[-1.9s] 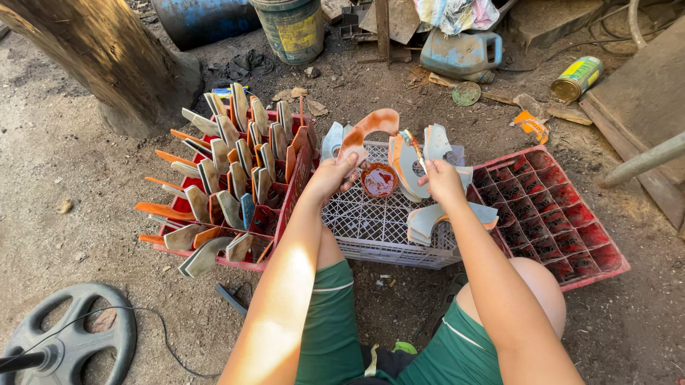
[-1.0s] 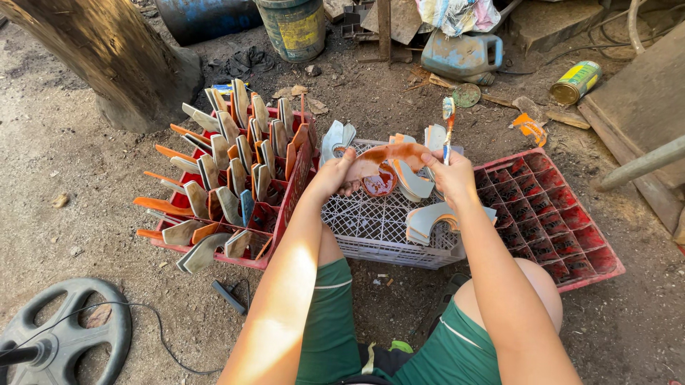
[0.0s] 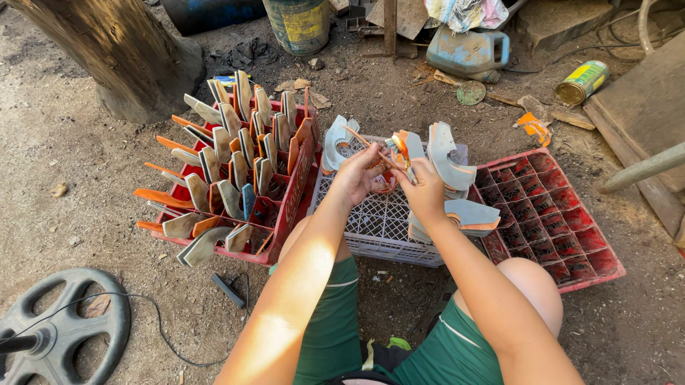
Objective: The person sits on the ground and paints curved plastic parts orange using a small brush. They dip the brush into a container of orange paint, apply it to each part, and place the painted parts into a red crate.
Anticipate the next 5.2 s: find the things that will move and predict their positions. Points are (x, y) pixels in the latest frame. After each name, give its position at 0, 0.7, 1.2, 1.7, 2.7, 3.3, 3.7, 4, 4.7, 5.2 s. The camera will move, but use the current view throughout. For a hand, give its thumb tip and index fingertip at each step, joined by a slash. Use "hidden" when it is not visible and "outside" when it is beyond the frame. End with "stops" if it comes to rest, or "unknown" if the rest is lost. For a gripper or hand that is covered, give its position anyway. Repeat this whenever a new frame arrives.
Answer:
blue and white toothbrush: (407, 163) (391, 164) (416, 163) (396, 174) (409, 158) (414, 153) (406, 160) (413, 162) (405, 169) (432, 135)
pinkish-orange curved plastic part: (375, 151) (380, 134) (366, 155) (366, 154) (384, 159) (386, 154) (384, 153) (377, 153) (354, 139) (357, 142)
left hand: (372, 144)/(382, 146) (362, 175)/(365, 156) (345, 189)/(348, 173) (349, 189)/(352, 173) (358, 181)/(365, 169) (359, 183)/(367, 167) (354, 183)/(364, 165) (351, 182)/(359, 167) (340, 173)/(341, 160) (341, 174)/(343, 161)
right hand: (396, 172)/(403, 166) (407, 174)/(408, 165) (418, 175)/(425, 167) (403, 183)/(413, 175) (412, 170)/(418, 166) (417, 168)/(423, 165) (415, 169)/(420, 166) (421, 173)/(426, 174) (417, 179)/(422, 173) (435, 155)/(439, 152)

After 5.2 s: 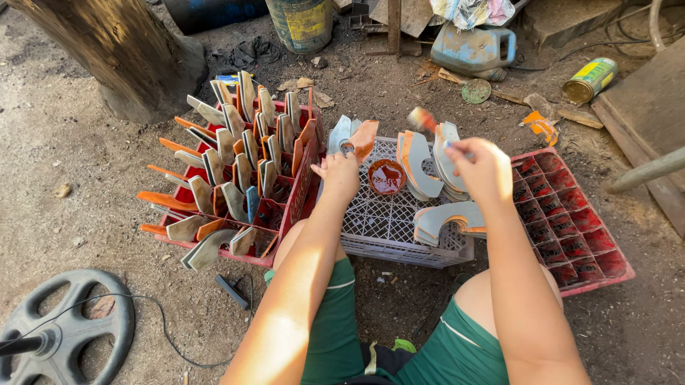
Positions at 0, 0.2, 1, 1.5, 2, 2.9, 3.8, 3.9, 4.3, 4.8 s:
blue and white toothbrush: (441, 135) (410, 154) (422, 151) (426, 151) (415, 138) (402, 147) (423, 133) (415, 144) (427, 134) (448, 130)
pinkish-orange curved plastic part: (363, 141) (381, 142) (394, 150) (391, 141) (373, 137) (374, 138) (378, 144) (377, 142) (381, 146) (379, 148)
left hand: (346, 175)/(348, 161) (357, 174)/(364, 157) (365, 182)/(377, 157) (365, 180)/(374, 156) (357, 142)/(376, 142) (356, 148)/(376, 146) (359, 150)/(384, 148) (357, 149)/(381, 148) stops
right hand: (444, 155)/(448, 153) (421, 164)/(427, 158) (423, 166)/(428, 161) (431, 163)/(438, 159) (421, 154)/(425, 147) (419, 157)/(423, 151) (423, 153)/(425, 146) (419, 156)/(422, 150) (438, 150)/(442, 141) (450, 151)/(452, 144)

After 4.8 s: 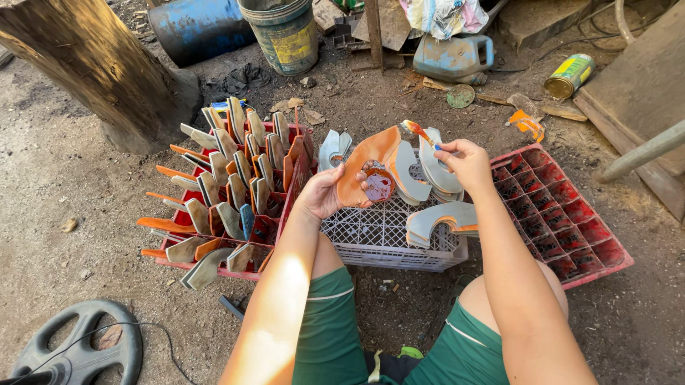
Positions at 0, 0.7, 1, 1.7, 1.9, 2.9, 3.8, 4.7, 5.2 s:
blue and white toothbrush: (427, 138) (384, 164) (392, 158) (403, 153) (415, 142) (381, 195) (386, 197) hidden hidden
pinkish-orange curved plastic part: (361, 159) (360, 162) (355, 157) (356, 156) (357, 159) (338, 147) (339, 139) (292, 184) (294, 179)
left hand: (338, 163)/(362, 164) (345, 165)/(366, 167) (337, 162)/(359, 158) (336, 161)/(361, 159) (337, 164)/(361, 164) (341, 168)/(345, 155) (343, 183)/(334, 164) (291, 224)/(280, 193) (289, 219)/(267, 195)
right hand: (431, 157)/(432, 151) (401, 172)/(405, 164) (408, 168)/(411, 159) (419, 160)/(419, 153) (423, 157)/(424, 149) (389, 193)/(402, 199) (382, 186)/(390, 171) (277, 162)/(275, 164) (284, 157)/(281, 156)

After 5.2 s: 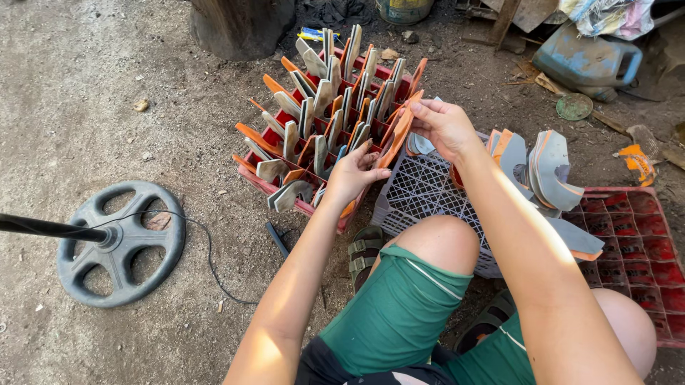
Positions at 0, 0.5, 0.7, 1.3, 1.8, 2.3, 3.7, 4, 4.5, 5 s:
small bunch of gray curved plastic parts: (572, 235) (572, 235) (572, 235) (572, 235) (572, 235) (584, 231) (510, 185) (465, 198) (466, 228) (467, 255)
orange curved plastic part: hidden hidden hidden hidden hidden (581, 250) hidden (461, 196) (523, 206) (610, 219)
left hand: (388, 172)/(367, 140) (371, 181)/(351, 139) (361, 181)/(345, 147) (367, 173)/(355, 141) (513, 182)/(522, 148) (538, 238)/(552, 213) (488, 205)/(476, 181) (461, 231)/(446, 197) (484, 217)/(478, 178) (522, 221)/(526, 189)
right hand: (415, 105)/(407, 104) (405, 109)/(402, 106) (386, 124)/(390, 114) (396, 146)/(407, 128) (589, 181)/(602, 168) (585, 217)/(592, 207) (527, 217)/(517, 223) (461, 207)/(446, 215) (446, 237)/(452, 237) (452, 257)/(451, 262)

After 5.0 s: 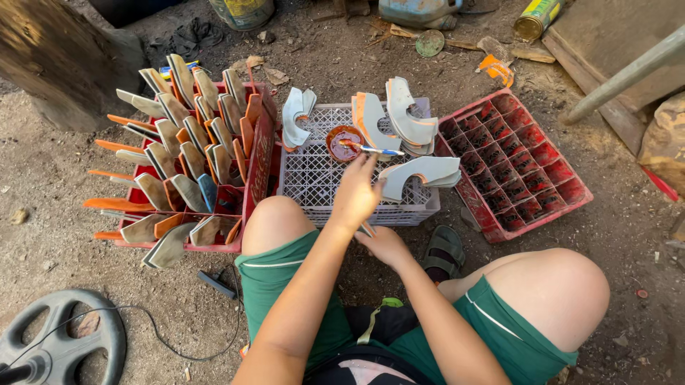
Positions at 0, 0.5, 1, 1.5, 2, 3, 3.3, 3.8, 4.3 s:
small bunch of gray curved plastic parts: (366, 227) (520, 124) (522, 136) (515, 138) (463, 143) (354, 149) (315, 178) (317, 178) (325, 156)
orange curved plastic part: (445, 147) (528, 124) (529, 136) (522, 137) (471, 141) (354, 147) (309, 182) (316, 199) (331, 202)
light gray curved plastic part: (417, 167) (430, 166) (429, 168) (432, 161) (412, 161) (319, 156) (265, 140) (293, 149) (324, 155)
left hand: (384, 179)/(373, 150) (410, 194)/(401, 160) (406, 186)/(399, 167) (407, 176)/(400, 163) (396, 181)/(369, 162) (306, 135)/(308, 134) (230, 126)/(228, 113) (257, 121)/(267, 115) (311, 122)/(300, 116)
right hand: (358, 233)/(362, 238) (501, 149)/(498, 154) (503, 156)/(495, 162) (498, 160)/(492, 162) (454, 163)/(447, 172) (356, 160)/(351, 166) (317, 208)/(337, 192) (319, 200)/(332, 175) (349, 208)/(340, 158)

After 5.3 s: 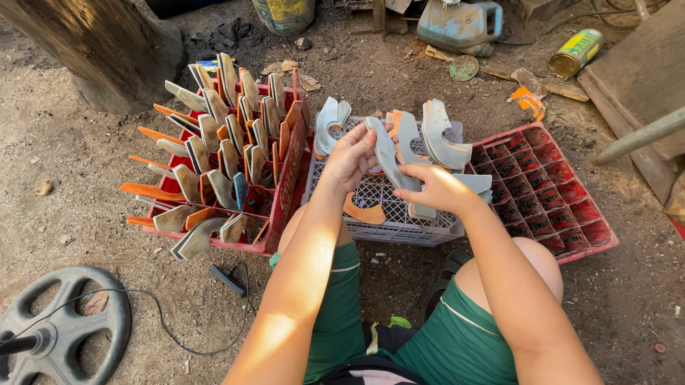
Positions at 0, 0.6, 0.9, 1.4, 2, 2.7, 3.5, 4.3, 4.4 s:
blue and white toothbrush: (406, 168) (406, 168) (406, 168) (406, 168) (401, 165) (396, 162) (402, 138) (417, 125) (403, 143)
small bunch of gray curved plastic parts: (386, 156) (384, 154) (394, 134) (400, 135) (421, 159) (373, 138) (360, 125) (354, 122) (351, 121)
light gray curved plastic part: (385, 156) (382, 154) (394, 134) (400, 135) (421, 159) (373, 138) (360, 125) (354, 122) (351, 121)
left hand: (372, 130)/(382, 120) (369, 127)/(355, 105) (402, 157)/(406, 154) (406, 170)/(398, 160) (407, 195)/(399, 178) (360, 170)/(358, 158) (353, 159)/(349, 137) (347, 156)/(342, 134) (345, 156)/(340, 132)
right hand: (396, 197)/(399, 169) (389, 192)/(392, 171) (392, 180)/(395, 163) (436, 141)/(432, 137) (459, 122)/(431, 139) (414, 166)/(411, 163) (423, 157)/(416, 143) (436, 151)/(434, 136) (421, 160)/(420, 147)

